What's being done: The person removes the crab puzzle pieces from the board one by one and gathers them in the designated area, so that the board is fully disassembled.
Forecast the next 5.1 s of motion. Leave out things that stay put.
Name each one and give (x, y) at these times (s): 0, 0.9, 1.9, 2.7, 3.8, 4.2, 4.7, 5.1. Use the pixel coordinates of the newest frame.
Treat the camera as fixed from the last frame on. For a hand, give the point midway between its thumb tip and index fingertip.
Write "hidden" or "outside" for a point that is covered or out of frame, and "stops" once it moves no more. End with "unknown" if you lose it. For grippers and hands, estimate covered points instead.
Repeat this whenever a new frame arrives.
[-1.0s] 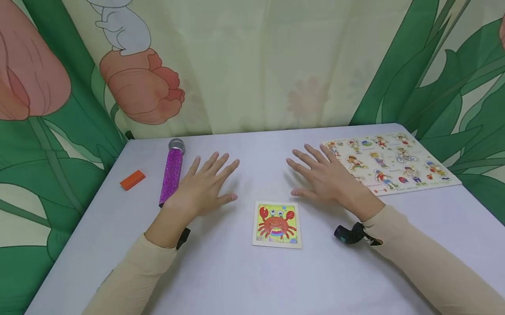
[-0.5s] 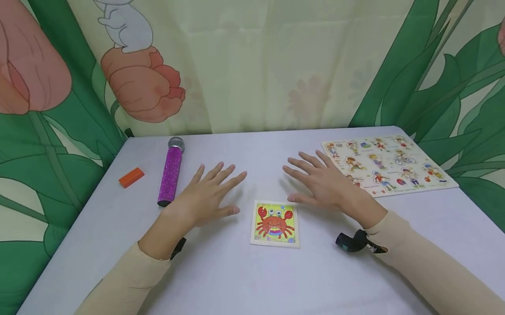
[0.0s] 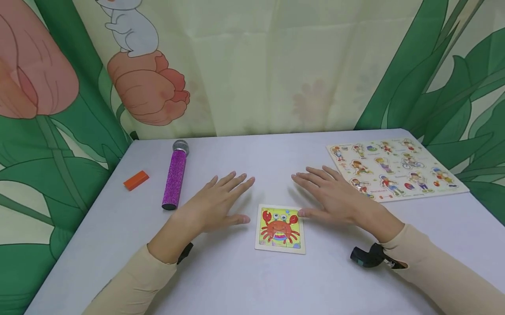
wooden crab puzzle board: (280, 228) (280, 228) (280, 227) (280, 227) (275, 205) (272, 199) (270, 194) (269, 193)
left hand: (255, 201) (259, 220) (262, 231) (264, 231) (255, 215) (254, 209) (254, 199) (254, 198)
right hand: (298, 196) (294, 213) (294, 230) (292, 231) (288, 207) (285, 202) (283, 197) (284, 197)

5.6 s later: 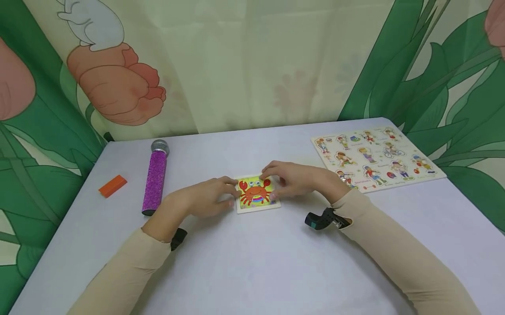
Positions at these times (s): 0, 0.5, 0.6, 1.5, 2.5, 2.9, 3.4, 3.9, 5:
left hand: (239, 203) (240, 208) (240, 209) (244, 215) stops
right hand: (267, 190) (259, 185) (258, 184) (250, 183) (248, 185) (250, 186) (246, 185) stops

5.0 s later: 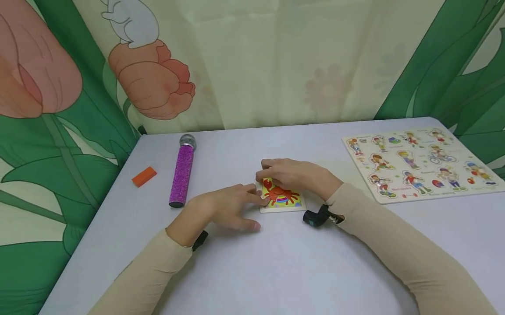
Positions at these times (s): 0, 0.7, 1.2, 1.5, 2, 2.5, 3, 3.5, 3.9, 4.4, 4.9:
crab claw puzzle piece: (268, 184) (268, 184) (271, 184) (272, 185) (278, 180) (271, 182) (269, 187) (271, 182) (282, 180) (285, 186) (280, 189)
left hand: (267, 218) (266, 219) (266, 220) (267, 220) (267, 219) (266, 224) (261, 227) (264, 227) (263, 224) (262, 217) (259, 219)
right hand: (270, 183) (271, 184) (274, 183) (276, 185) (276, 186) (272, 184) (269, 188) (272, 185) (281, 183) (284, 188) (278, 194)

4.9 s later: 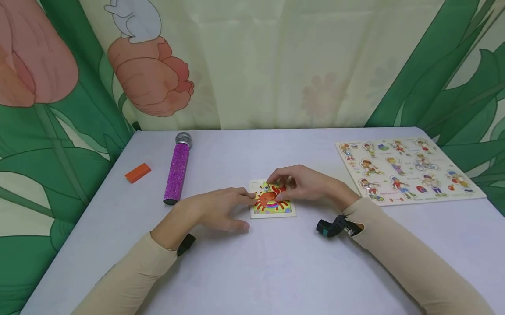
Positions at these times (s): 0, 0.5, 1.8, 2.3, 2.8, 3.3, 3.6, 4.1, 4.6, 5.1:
crab claw puzzle piece: (276, 188) (276, 185) (298, 173) (303, 172) (305, 171) (299, 170) stops
right hand: (274, 193) (274, 189) (297, 176) (302, 176) (304, 174) (299, 172) (298, 172) (298, 172) (297, 170) (287, 174)

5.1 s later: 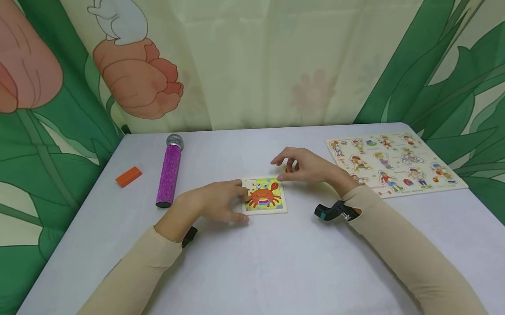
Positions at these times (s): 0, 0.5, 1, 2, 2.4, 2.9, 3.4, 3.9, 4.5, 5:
right hand: (278, 172) (268, 181) (261, 183) (258, 189) (258, 188) (259, 183) (260, 184) (261, 184) (266, 181) (269, 180)

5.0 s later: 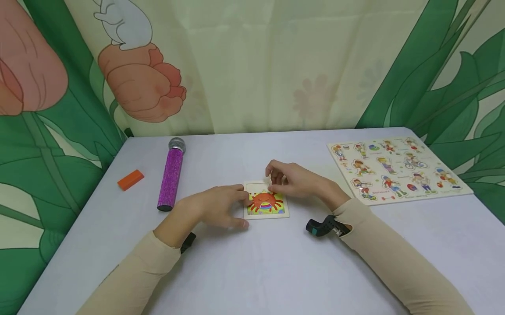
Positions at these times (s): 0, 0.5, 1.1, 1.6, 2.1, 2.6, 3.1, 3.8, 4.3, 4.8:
crab eyes puzzle piece: (268, 180) (265, 183) (267, 184) (274, 174) (282, 173) (294, 172) (302, 172) (304, 173) stops
right hand: (271, 184) (266, 185) (267, 186) (276, 177) (282, 176) (294, 175) (302, 174) (304, 175) (308, 174) (309, 175)

